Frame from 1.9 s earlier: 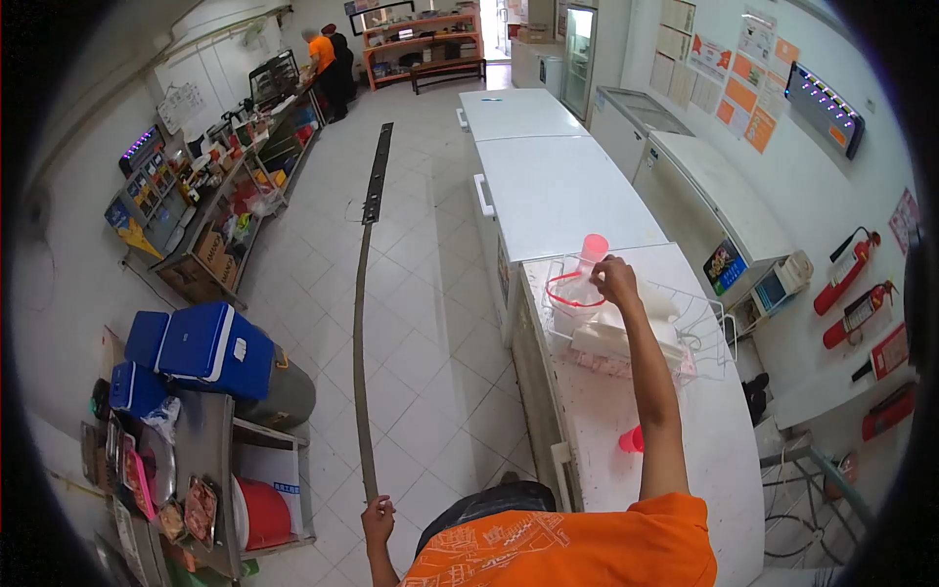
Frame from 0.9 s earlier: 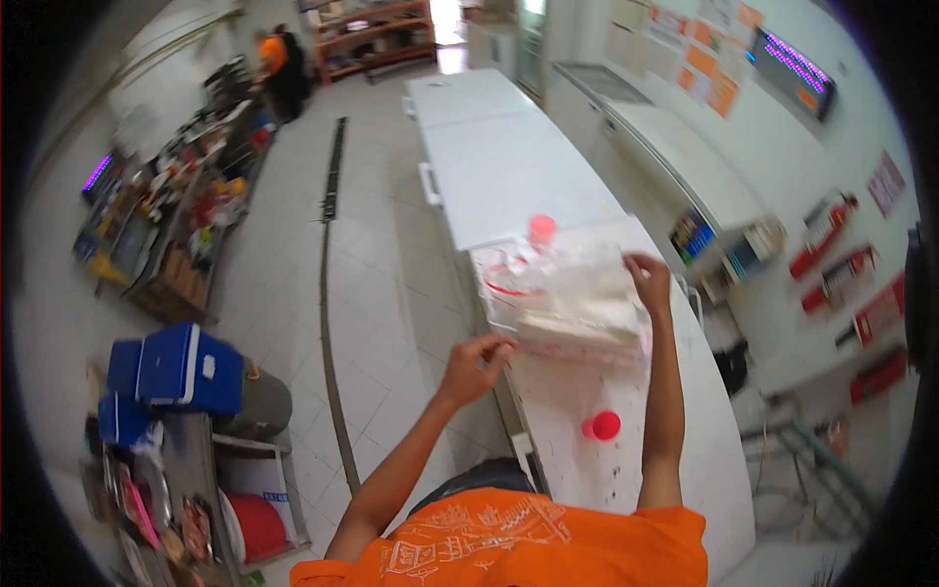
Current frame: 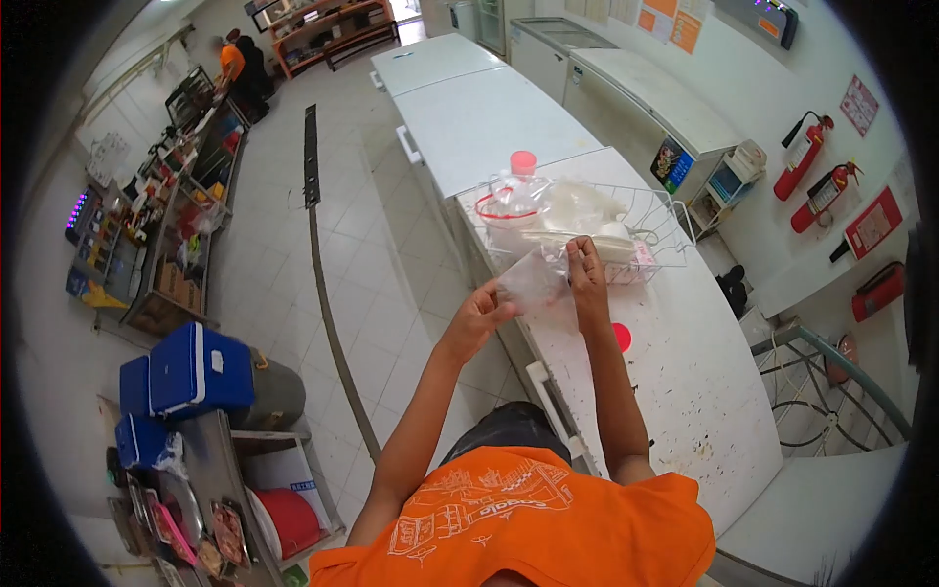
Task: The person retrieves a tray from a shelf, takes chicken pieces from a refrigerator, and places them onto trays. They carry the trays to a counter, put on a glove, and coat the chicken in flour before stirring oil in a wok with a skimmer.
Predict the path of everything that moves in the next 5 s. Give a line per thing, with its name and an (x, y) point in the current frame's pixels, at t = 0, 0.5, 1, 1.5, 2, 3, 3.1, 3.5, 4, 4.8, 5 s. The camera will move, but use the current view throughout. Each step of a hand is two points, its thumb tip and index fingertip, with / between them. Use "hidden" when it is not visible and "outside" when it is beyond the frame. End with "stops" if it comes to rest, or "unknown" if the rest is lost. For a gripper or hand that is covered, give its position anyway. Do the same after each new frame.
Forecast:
clear plastic glove: (534, 279) (422, 377) (374, 464) (375, 522) (371, 532) (370, 527) (368, 525) (364, 519) (373, 509) (356, 509) (344, 503)
left hand: (504, 299)/(519, 274) (383, 387)/(394, 381) (375, 487)/(358, 476) (362, 516)/(360, 514) (357, 525)/(364, 518) (351, 522)/(350, 520) (365, 522)/(365, 516) (355, 512)/(361, 511) (377, 503)/(367, 487) (366, 507)/(363, 495) (340, 496)/(340, 484)
right hand: (568, 243)/(565, 253) (483, 385)/(466, 377) (395, 469)/(397, 464) (377, 513)/(378, 507) (367, 526)/(367, 520) (367, 512)/(376, 509) (362, 520)/(370, 516) (365, 532)/(370, 526) (365, 517)/(366, 512) (363, 524)/(364, 522) (362, 526)/(363, 525)

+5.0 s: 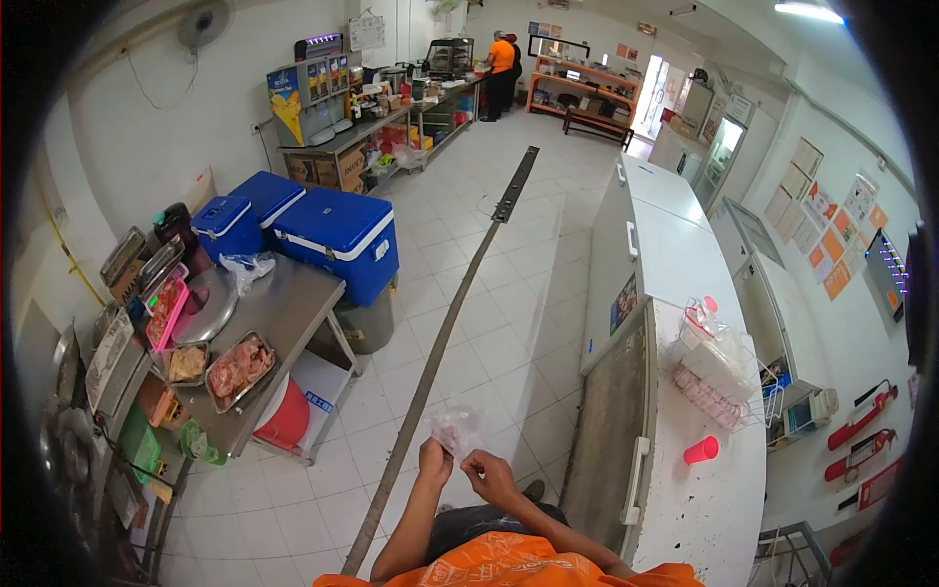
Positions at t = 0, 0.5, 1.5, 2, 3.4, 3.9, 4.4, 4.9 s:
clear plastic glove: (455, 434) (455, 442) (528, 406) (563, 396) (565, 420) (466, 461) (376, 527) (276, 538)
clear plastic glove: hidden hidden (709, 315) (736, 323) (582, 368) (479, 406) (393, 476) (274, 497)
left hand: (446, 428)/(452, 419) (444, 410)/(460, 406) (525, 368)/(527, 373) (568, 359)/(566, 366) (570, 385)/(569, 392) (471, 426)/(473, 429) (383, 494)/(382, 499) (269, 507)/(277, 515)
right hand: (467, 462)/(469, 461) (474, 478)/(476, 476) (719, 319)/(720, 316) (749, 328)/(753, 331) (609, 394)/(613, 376) (505, 423)/(504, 421) (387, 495)/(394, 488) (277, 491)/(279, 487)

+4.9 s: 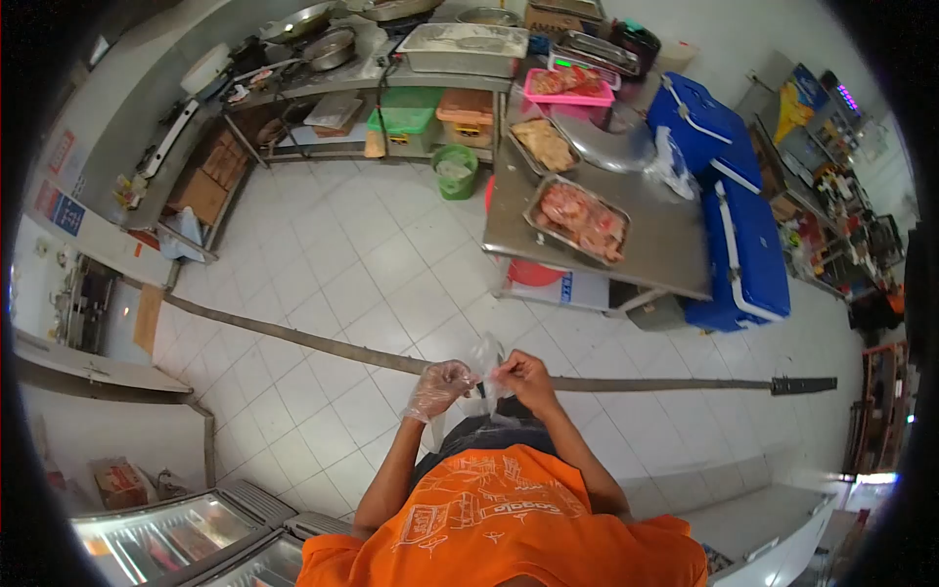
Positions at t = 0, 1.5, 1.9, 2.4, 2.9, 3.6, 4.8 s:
clear plastic glove: (439, 390) (358, 99) (354, 67) (385, 27) (403, 11) (368, 28) (232, 148)
clear plastic glove: (489, 370) (366, 91) (361, 58) (398, 19) outside (388, 11) (315, 23)
long-handled mesh skimmer: (329, 48) (329, 48) (329, 48) (329, 48) (329, 48) (329, 48) (322, 7)
left hand: (476, 373)/(469, 380) (381, 87)/(380, 89) (371, 56)/(371, 58) (402, 18)/(405, 15) (421, 4)/(424, 6) (384, 18)/(383, 23) (241, 139)/(242, 139)
right hand: (498, 368)/(504, 370) (381, 86)/(385, 79) (368, 54)/(370, 55) (411, 17)/(407, 23) outside (392, 2)/(394, 7) (308, 21)/(313, 22)

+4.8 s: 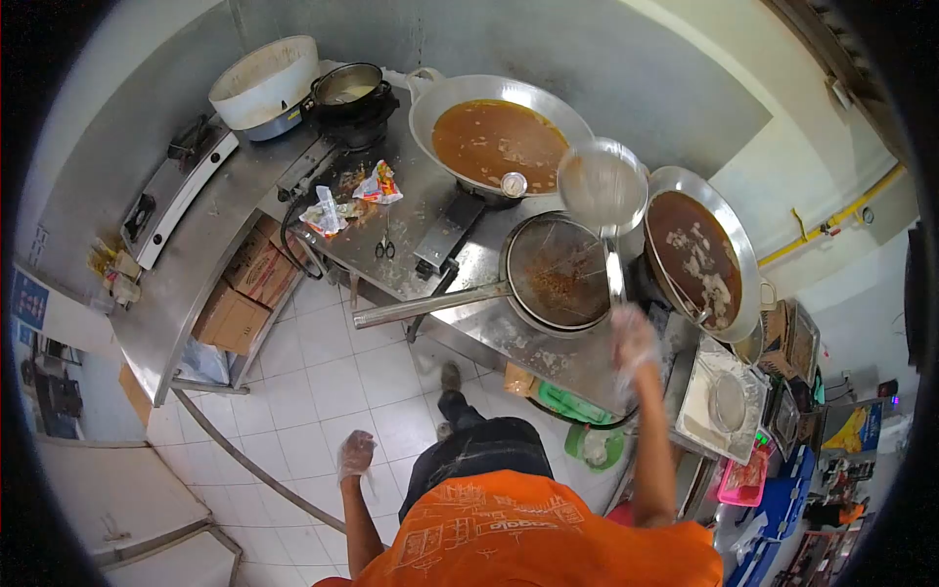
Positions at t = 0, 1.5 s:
clear plastic glove: (355, 456) (290, 400)
clear plastic glove: (634, 346) (596, 152)
long-handled mesh skimmer: (603, 191) (510, 111)
left hand: (369, 436)/(369, 434) (298, 382)/(302, 378)
right hand: (615, 307)/(617, 307) (571, 152)/(569, 140)

